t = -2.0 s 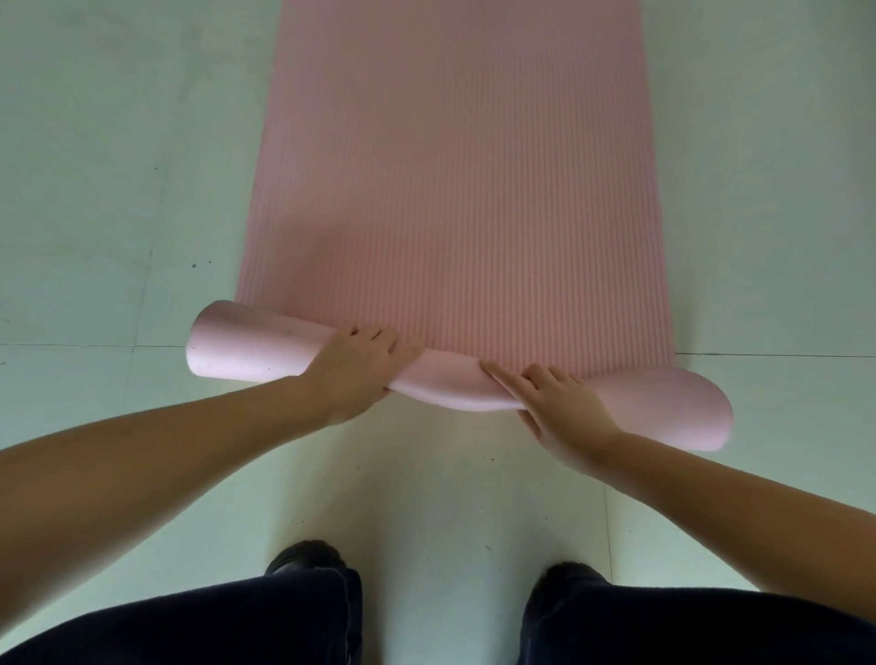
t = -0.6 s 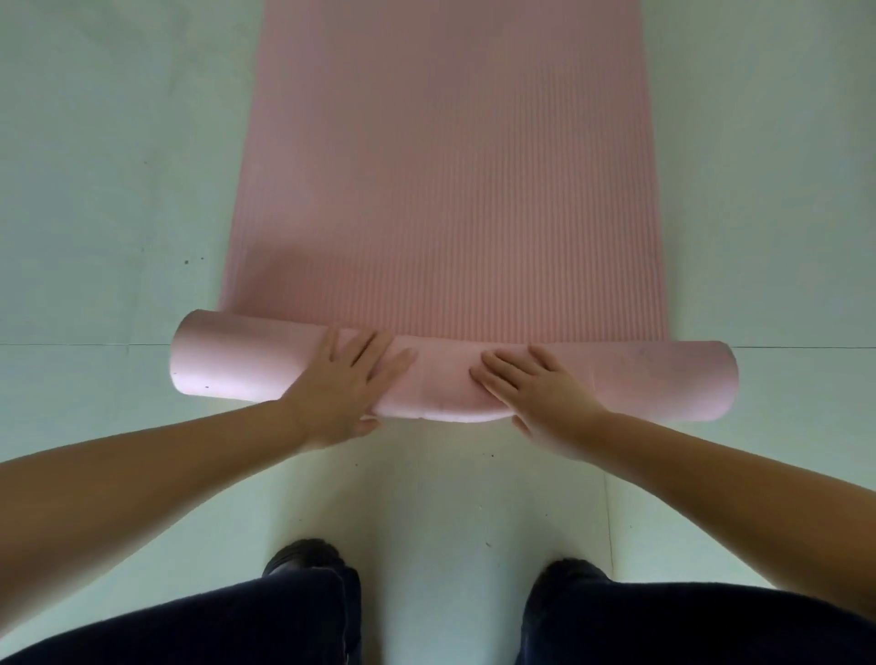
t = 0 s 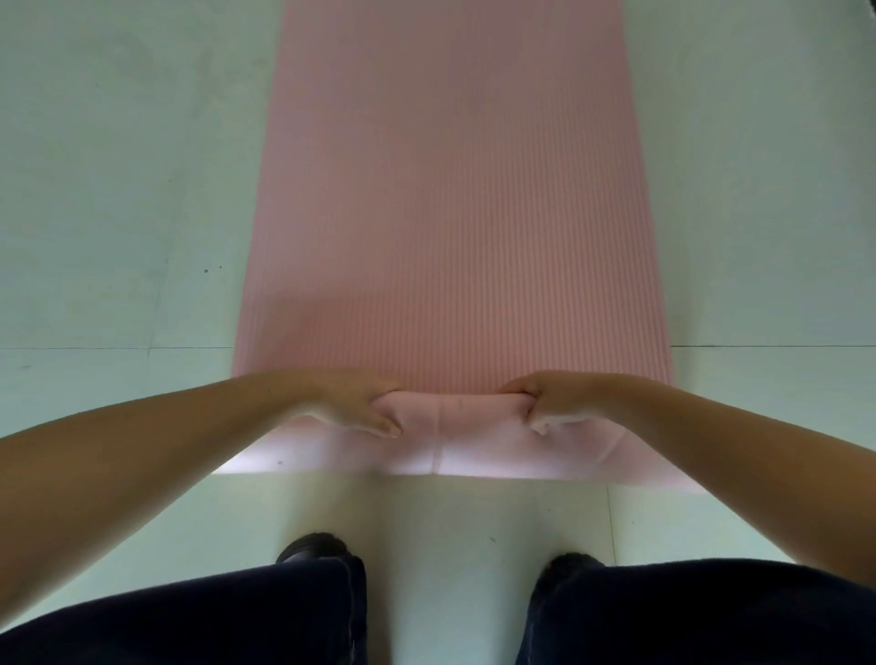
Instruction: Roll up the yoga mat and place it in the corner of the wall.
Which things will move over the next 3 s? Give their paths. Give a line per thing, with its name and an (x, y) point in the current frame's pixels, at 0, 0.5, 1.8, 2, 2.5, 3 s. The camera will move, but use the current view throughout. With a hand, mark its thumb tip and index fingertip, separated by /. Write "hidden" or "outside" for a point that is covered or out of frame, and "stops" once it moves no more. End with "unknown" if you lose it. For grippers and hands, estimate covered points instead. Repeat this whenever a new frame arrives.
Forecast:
pink yoga mat: (454, 261) (450, 256) (452, 256) (449, 252) (448, 243) (448, 273)
left hand: (400, 435)/(395, 416) (400, 383)/(383, 378) (389, 386)/(388, 340) (385, 344)/(386, 305) (392, 445)/(414, 350) (381, 487)/(421, 386)
right hand: (540, 429)/(490, 404) (545, 513)/(493, 429) (531, 423)/(513, 376) (539, 479)/(510, 373) (522, 395)/(477, 349) (524, 434)/(497, 368)

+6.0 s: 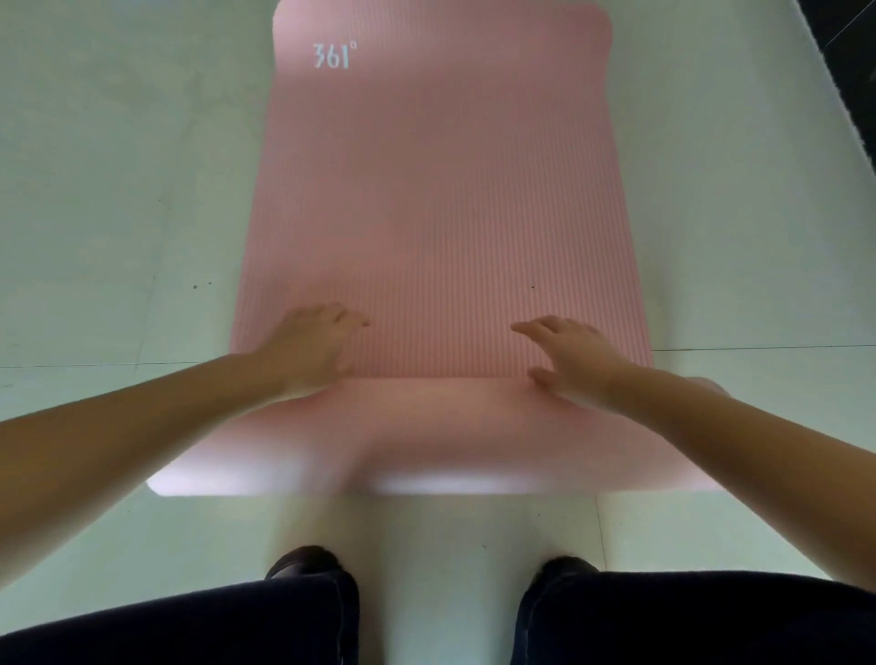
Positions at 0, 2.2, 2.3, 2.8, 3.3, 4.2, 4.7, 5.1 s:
pink yoga mat: (441, 274) (444, 259) (444, 258) (441, 338) (437, 293) (437, 311) (437, 341) (430, 270)
left hand: (356, 362)/(366, 323) (374, 386)/(383, 276) (365, 382)/(384, 270) (366, 455)/(389, 354) (345, 285)/(329, 210) (358, 388)/(385, 289) (341, 325)/(347, 236) (350, 305)/(347, 241)
right hand: (525, 371)/(512, 322) (518, 379)/(502, 273) (519, 377)/(499, 272) (537, 433)/(495, 343) (525, 288)/(516, 238) (510, 373)/(476, 281) (529, 301)/(508, 250) (507, 306)/(484, 249)

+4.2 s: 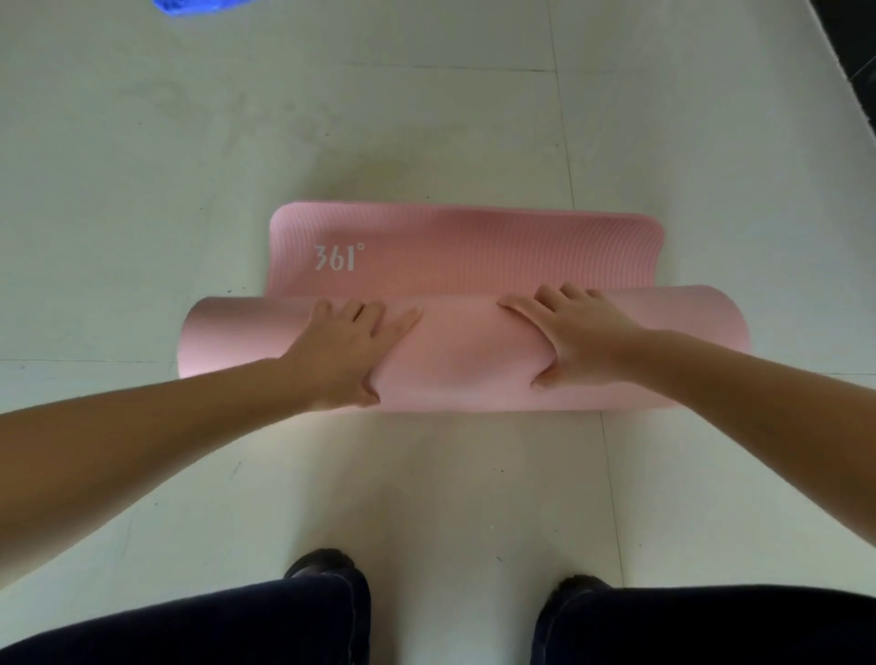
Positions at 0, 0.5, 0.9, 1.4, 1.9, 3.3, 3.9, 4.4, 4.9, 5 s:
pink yoga mat: (463, 322) (462, 351) (460, 288) (461, 282) (461, 71) (463, 116) (709, 303) hidden hidden hidden
left hand: (383, 394)/(414, 299) (370, 332)/(379, 247) (381, 312)/(379, 252) (248, 258)/(231, 272) outside unknown
right hand: (533, 386)/(502, 295) (555, 315)/(535, 265) (532, 320)/(511, 264) (523, 278)/(496, 217) (533, 126)/outside unknown

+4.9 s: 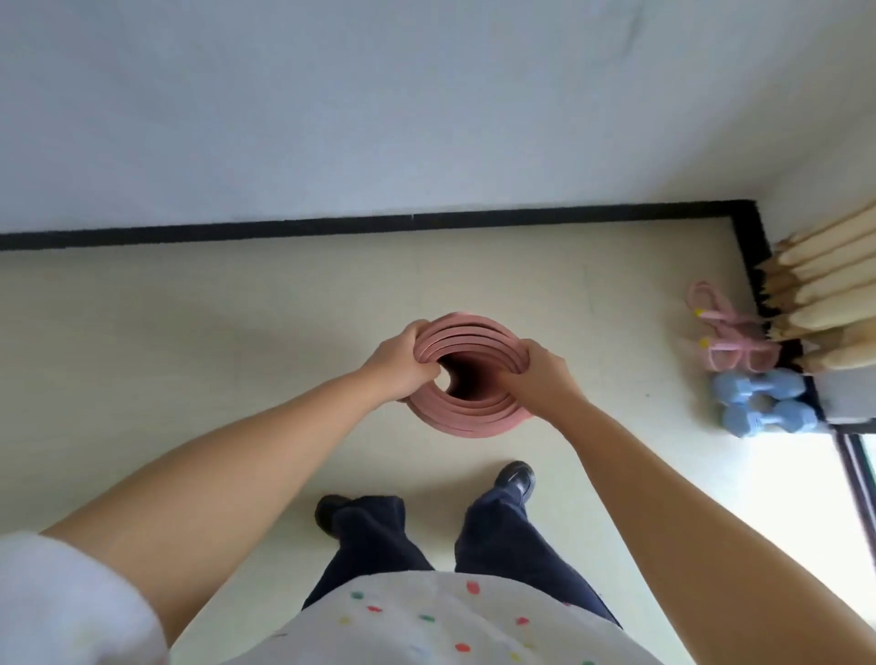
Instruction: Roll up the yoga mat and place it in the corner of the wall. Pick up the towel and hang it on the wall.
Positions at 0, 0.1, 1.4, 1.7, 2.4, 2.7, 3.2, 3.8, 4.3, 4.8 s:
pink yoga mat: (467, 374) (521, 365) (830, 179) (820, 169) (825, 177) (863, 147) (846, 149) (846, 149) hidden hidden
left hand: (435, 362)/(438, 323) (515, 344)/(516, 307) outside outside/(875, 83) outside/(866, 79) outside outside (788, 178)/(747, 156) (674, 495)/(609, 498) outside
right hand: (500, 371)/(503, 354) (582, 359)/(581, 347) outside outside outside outside outside (858, 154)/(827, 130) (695, 373)/(648, 343) (500, 542)/(450, 522)

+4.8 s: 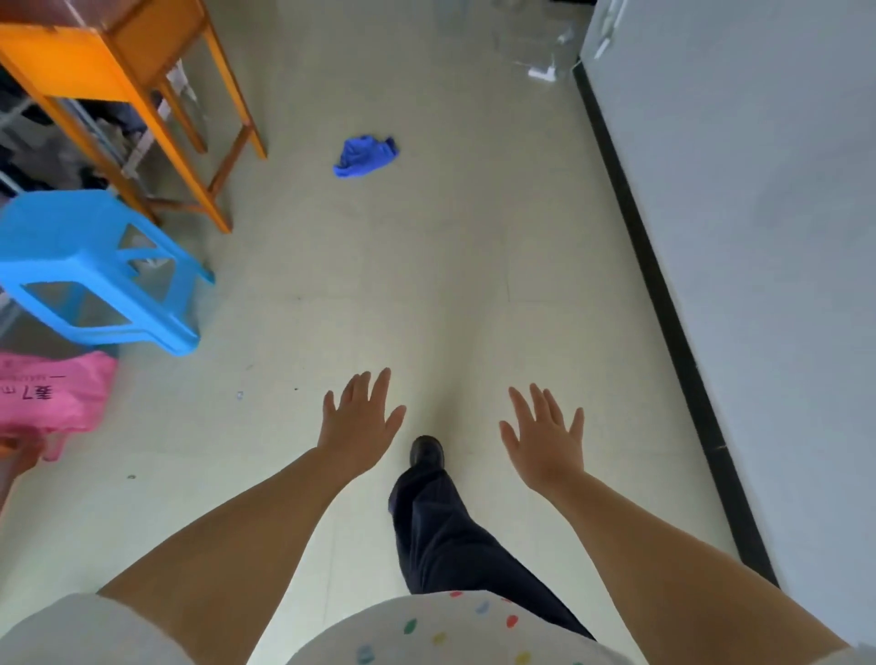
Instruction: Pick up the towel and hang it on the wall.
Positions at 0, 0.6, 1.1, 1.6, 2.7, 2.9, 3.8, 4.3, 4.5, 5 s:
blue towel: (365, 156) (365, 156) (365, 156) (365, 156) (365, 156) (365, 156) (341, 60) outside outside outside
left hand: (398, 401)/(382, 364) (352, 194)/(339, 177) (333, 77)/(326, 66) (320, 19)/(311, 15) (332, 120)/(328, 124) (339, 153)/(334, 157) (339, 23)/(334, 12) outside outside outside
right hand: (505, 417)/(515, 383) (409, 184)/(413, 169) (380, 76)/(386, 69) (373, 21)/(376, 20) (357, 116)/(356, 118) (358, 151)/(354, 150) (349, 43)/(354, 43) outside outside outside

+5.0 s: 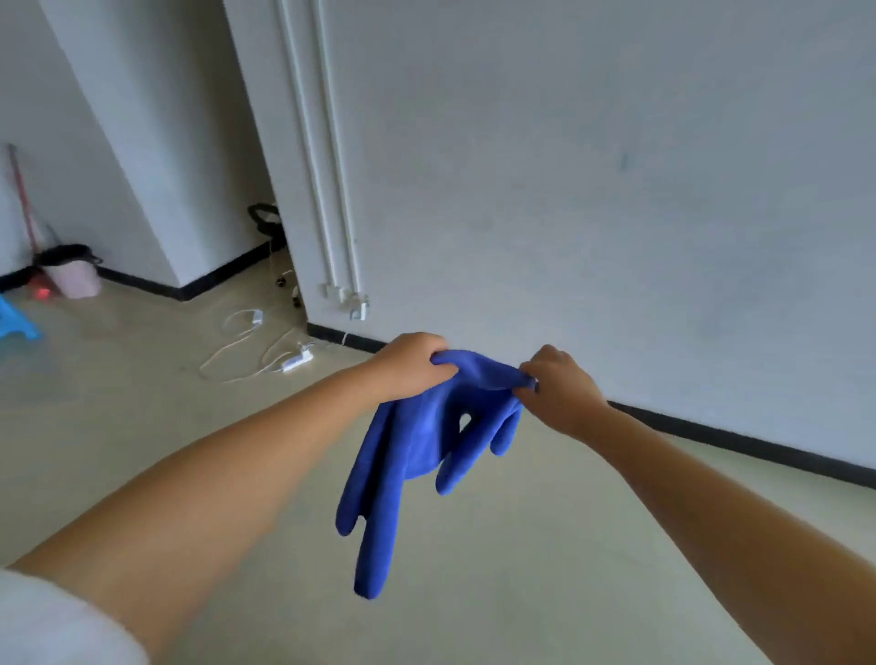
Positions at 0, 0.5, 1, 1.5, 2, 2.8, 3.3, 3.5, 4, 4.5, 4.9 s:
blue towel: (422, 432) outside outside outside outside outside outside outside outside outside hidden
left hand: (447, 366)/(432, 371) outside outside outside outside outside outside outside outside outside outside
right hand: (522, 383)/(521, 386) outside outside outside outside outside outside outside outside outside outside

